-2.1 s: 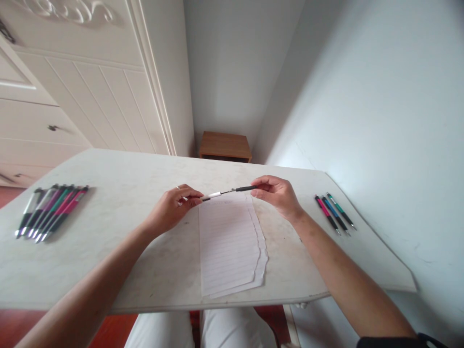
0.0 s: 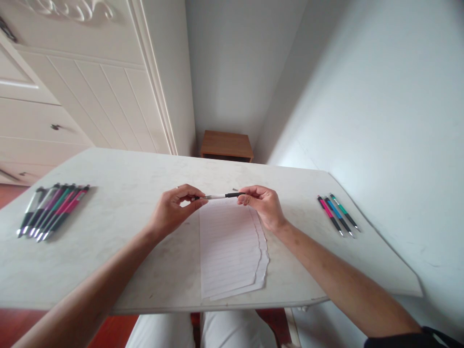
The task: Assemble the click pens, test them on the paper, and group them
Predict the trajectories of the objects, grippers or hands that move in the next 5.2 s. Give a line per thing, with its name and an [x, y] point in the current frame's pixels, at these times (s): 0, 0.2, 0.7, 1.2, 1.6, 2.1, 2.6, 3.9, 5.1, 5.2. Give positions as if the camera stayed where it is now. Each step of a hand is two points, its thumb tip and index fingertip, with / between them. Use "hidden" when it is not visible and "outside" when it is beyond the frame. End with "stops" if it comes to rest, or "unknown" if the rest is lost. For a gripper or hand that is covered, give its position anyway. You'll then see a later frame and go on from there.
black pen grip section: [233, 194] [233, 194] [232, 195] [232, 196] [229, 200] [229, 204] [227, 198] [227, 203] stops
right hand: [238, 197]/[239, 192] [238, 197]/[239, 192] [237, 201]/[239, 193] [236, 198]/[237, 196] [235, 199]/[237, 205] [233, 198]/[239, 214] [233, 203]/[233, 198] [232, 202]/[233, 212] stops

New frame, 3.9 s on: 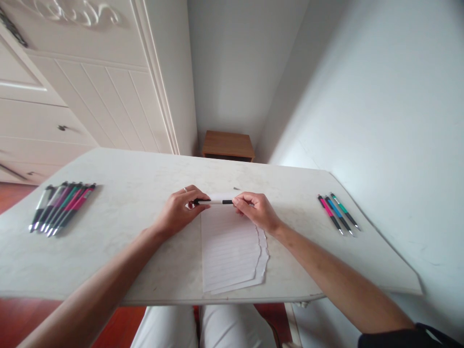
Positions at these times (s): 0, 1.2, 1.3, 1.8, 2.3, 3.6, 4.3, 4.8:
white click pen barrel: [212, 202] [212, 201] [212, 201] [214, 201] [215, 197] [214, 196] [213, 197] [210, 190]
black pen grip section: [228, 201] [228, 201] [228, 201] [229, 200] [230, 196] [230, 195] [231, 198] [228, 190]
left hand: [211, 204]/[209, 202] [212, 204]/[207, 201] [212, 203]/[206, 201] [211, 202]/[204, 207] [211, 198]/[209, 195] [206, 199]/[200, 200] [210, 198]/[210, 196] [206, 191]/[204, 190]
right hand: [233, 200]/[234, 210] [233, 201]/[233, 207] [233, 200]/[232, 209] [232, 195]/[234, 210] [235, 196]/[235, 202] [236, 194]/[236, 203] [234, 201]/[234, 200] [250, 184]/[250, 177]

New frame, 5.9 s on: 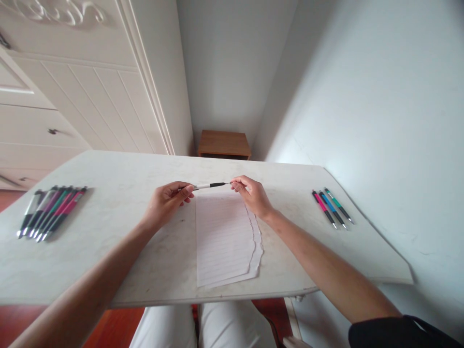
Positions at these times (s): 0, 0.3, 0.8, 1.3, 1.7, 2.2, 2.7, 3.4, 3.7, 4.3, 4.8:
left hand: [195, 187]/[195, 191] [196, 188]/[195, 193] [195, 190]/[192, 202] [195, 188]/[193, 205] [194, 185]/[193, 205] [194, 186]/[198, 186] [196, 185]/[193, 204] [194, 182]/[194, 200] [193, 182]/[193, 200] [198, 192]/[199, 192] [200, 195]/[201, 193]
right hand: [233, 182]/[229, 185] [232, 184]/[228, 186] [229, 188]/[224, 189] [229, 190]/[227, 189] [226, 194]/[226, 192] [227, 193]/[227, 190] [226, 197]/[227, 192] [230, 188]/[229, 193] [227, 193]/[228, 189] [229, 190]/[229, 194] [230, 187]/[230, 194]

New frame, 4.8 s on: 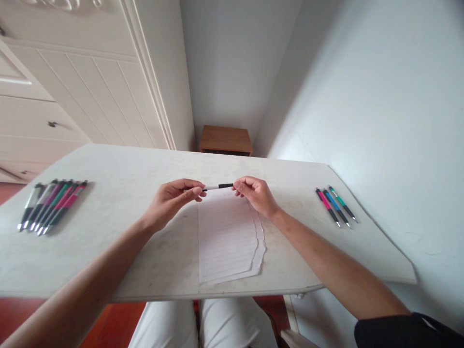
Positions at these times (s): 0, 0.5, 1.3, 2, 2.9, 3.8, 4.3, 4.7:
white click pen barrel: [209, 189] [208, 189] [208, 187] [210, 189] [209, 186] [209, 194] [229, 182] [261, 173]
black pen grip section: [225, 186] [225, 187] [226, 185] [227, 185] [227, 185] [229, 215] [229, 205] [248, 193]
small silver pen tip: hidden hidden hidden hidden hidden [235, 223] [229, 219] [243, 201]
right hand: [233, 183]/[232, 190] [234, 183]/[233, 192] [234, 183]/[234, 191] [237, 182]/[235, 189] [237, 180]/[235, 191] [218, 210]/[213, 198] [230, 191]/[224, 177] [261, 168]/[257, 166]

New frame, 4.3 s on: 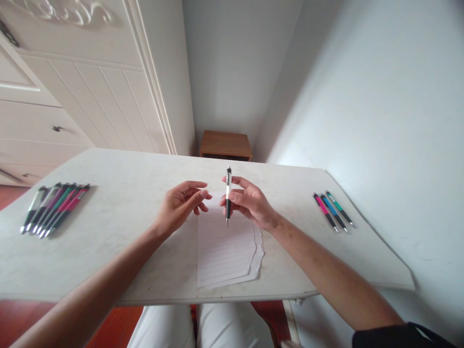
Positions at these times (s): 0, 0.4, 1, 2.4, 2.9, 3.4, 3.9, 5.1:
white click pen barrel: [228, 187] [259, 178] [270, 178] [264, 183] [265, 183] [263, 183] [268, 183] [259, 184]
black pen grip section: [228, 209] [247, 197] [252, 193] [251, 207] [250, 209] [250, 207] [251, 205] [236, 192]
small silver pen tip: [228, 223] [242, 205] [246, 198] [246, 215] [247, 216] [246, 213] [245, 209] [229, 195]
left hand: [209, 191]/[207, 186] [205, 199]/[207, 199] [203, 202]/[207, 201] stops
right hand: [229, 195]/[223, 182] [259, 173]/[256, 171] [286, 159]/[269, 173] [269, 168]/[252, 170] [269, 169]/[269, 186] [271, 163]/[259, 177] [281, 162]/[262, 171] [238, 189]/[242, 189]

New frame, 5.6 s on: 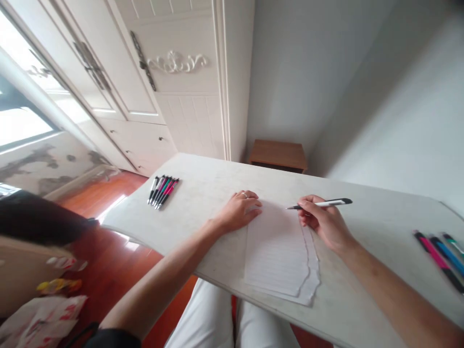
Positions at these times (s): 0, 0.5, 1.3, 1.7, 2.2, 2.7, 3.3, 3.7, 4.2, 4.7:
white click pen barrel: [330, 203] [329, 203] [332, 200] [326, 207] [317, 203] [318, 204] [319, 204] [321, 203] [319, 203] [324, 202]
small silver pen tip: [290, 208] [291, 208] [298, 199] [292, 206] stops
left hand: [261, 211]/[263, 208] [262, 202]/[263, 205] [272, 192]/[270, 192] [277, 202]/[276, 199] stops
right hand: [300, 201]/[302, 206] [299, 201]/[300, 205] [304, 198]/[302, 199] [296, 207]/[296, 206] [292, 207]/[291, 209] [292, 208]/[291, 211] [293, 207]/[291, 210] stops

